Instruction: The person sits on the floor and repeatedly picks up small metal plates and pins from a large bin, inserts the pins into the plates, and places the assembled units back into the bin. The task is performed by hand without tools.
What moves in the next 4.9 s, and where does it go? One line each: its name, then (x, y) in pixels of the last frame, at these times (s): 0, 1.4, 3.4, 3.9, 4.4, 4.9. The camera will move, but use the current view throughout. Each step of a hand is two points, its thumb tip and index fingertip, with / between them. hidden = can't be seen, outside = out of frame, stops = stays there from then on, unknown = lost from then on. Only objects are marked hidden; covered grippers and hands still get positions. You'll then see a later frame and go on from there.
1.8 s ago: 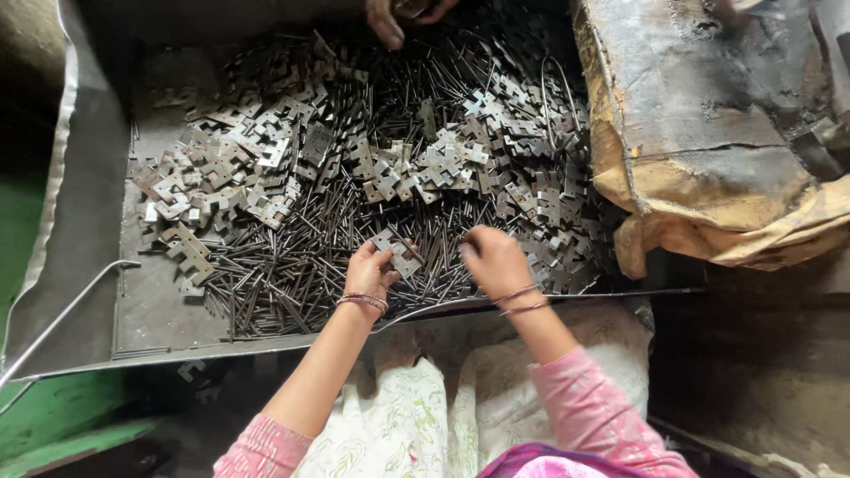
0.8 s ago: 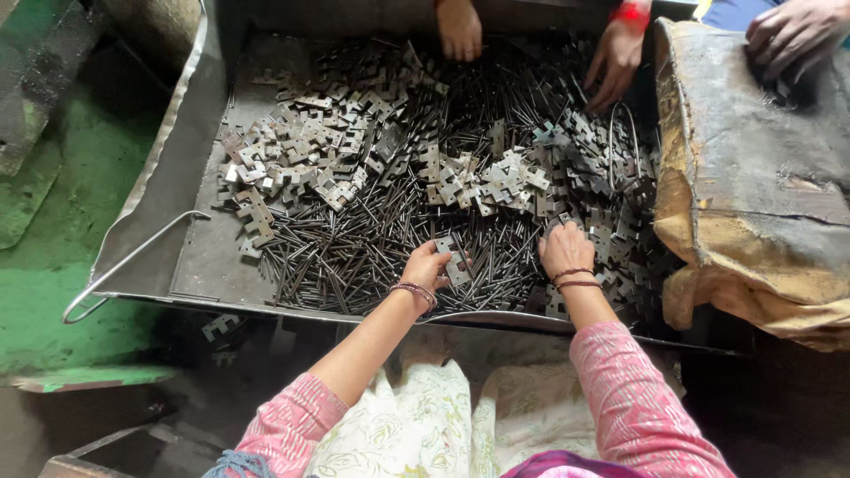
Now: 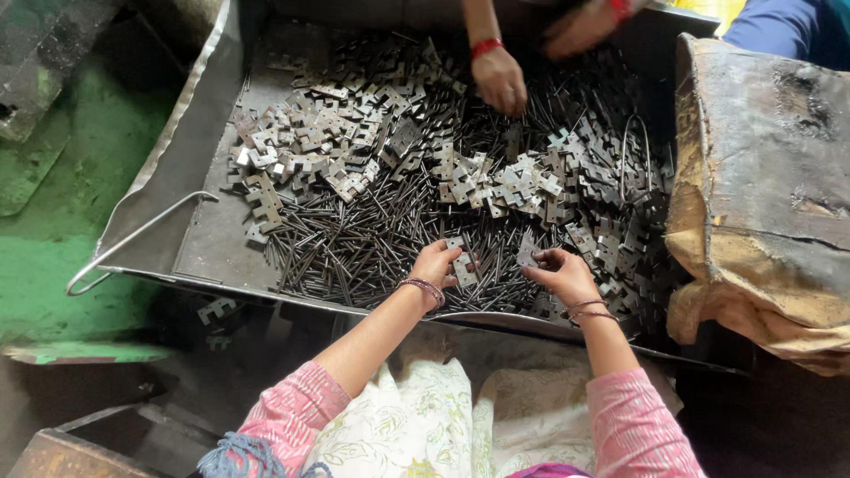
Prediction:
notched metal hinge plate: (462, 263) (463, 256) (835, 208) stops
notched metal hinge plate: (529, 251) (471, 265) outside stops
left hand: (457, 249)/(464, 246) (464, 256)/(467, 250) (313, 195)/(301, 168) (467, 267)/(467, 268) (466, 276)/(479, 273) (462, 274)/(472, 275)
right hand: (525, 271)/(534, 260) (461, 281)/(478, 254) (763, 222)/(773, 201) (562, 301)/(562, 282) stops

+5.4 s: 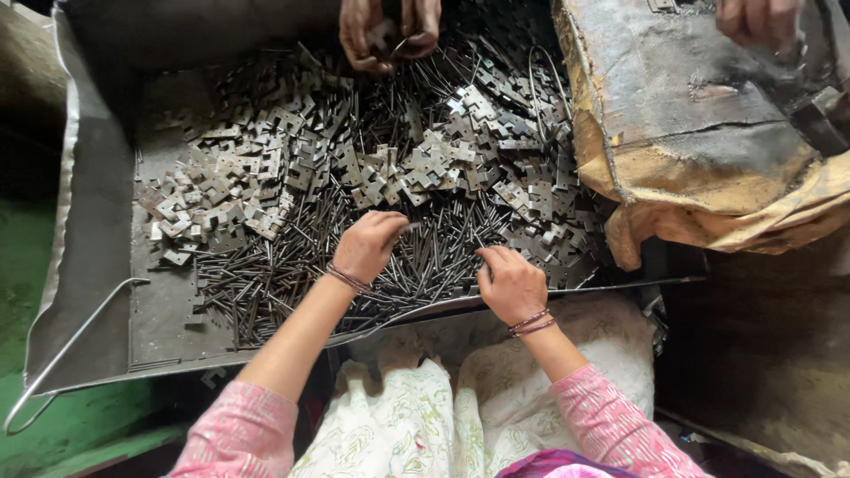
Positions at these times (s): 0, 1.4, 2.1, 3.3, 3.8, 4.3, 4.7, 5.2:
notched metal hinge plate: hidden (387, 252) (388, 243) (407, 222) (478, 182) (569, 130) (665, 75) (665, 75)
notched metal hinge plate: hidden (498, 213) (396, 248) (409, 225) (481, 183) (574, 129) (672, 71) (672, 71)
left hand: (397, 234)/(401, 222) (399, 249)/(393, 233) (380, 229)/(391, 231) (381, 228)/(389, 219) (238, 230)/(216, 227) (238, 218)/(240, 218) (367, 259)/(368, 257) (377, 252)/(377, 243)
right hand: (482, 266)/(478, 250) (494, 229)/(514, 213) (384, 254)/(411, 250) (419, 239)/(418, 217) unknown

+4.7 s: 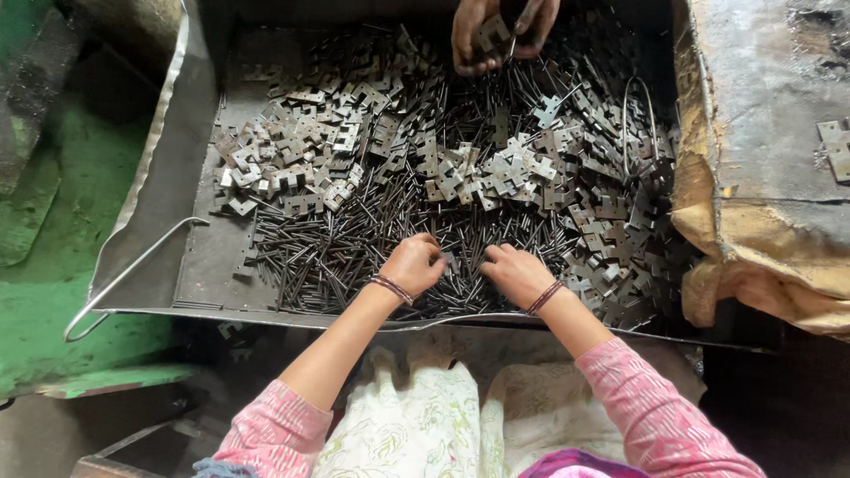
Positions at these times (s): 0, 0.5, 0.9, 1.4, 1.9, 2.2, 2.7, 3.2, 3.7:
notched metal hinge plate: hidden hidden hidden hidden (587, 239) (586, 234) (468, 259) (474, 257) (475, 247)
thin metal pin: hidden (491, 256) (470, 258) (468, 252) (469, 253) (471, 252) hidden hidden hidden
left hand: (440, 260)/(440, 259) (446, 255)/(447, 245) (464, 259)/(470, 248) (457, 260)/(464, 244) (457, 258)/(465, 243) (459, 254)/(467, 241) (451, 234)/(470, 245) (458, 244)/(472, 244) (470, 242)/(476, 240)
right hand: (499, 276)/(490, 272) (510, 272)/(499, 254) (485, 292)/(466, 268) (589, 256)/(586, 244) (582, 253)/(596, 235) (578, 251)/(583, 242) (485, 269)/(474, 266) (495, 240)/(486, 223) (470, 264)/(475, 231)

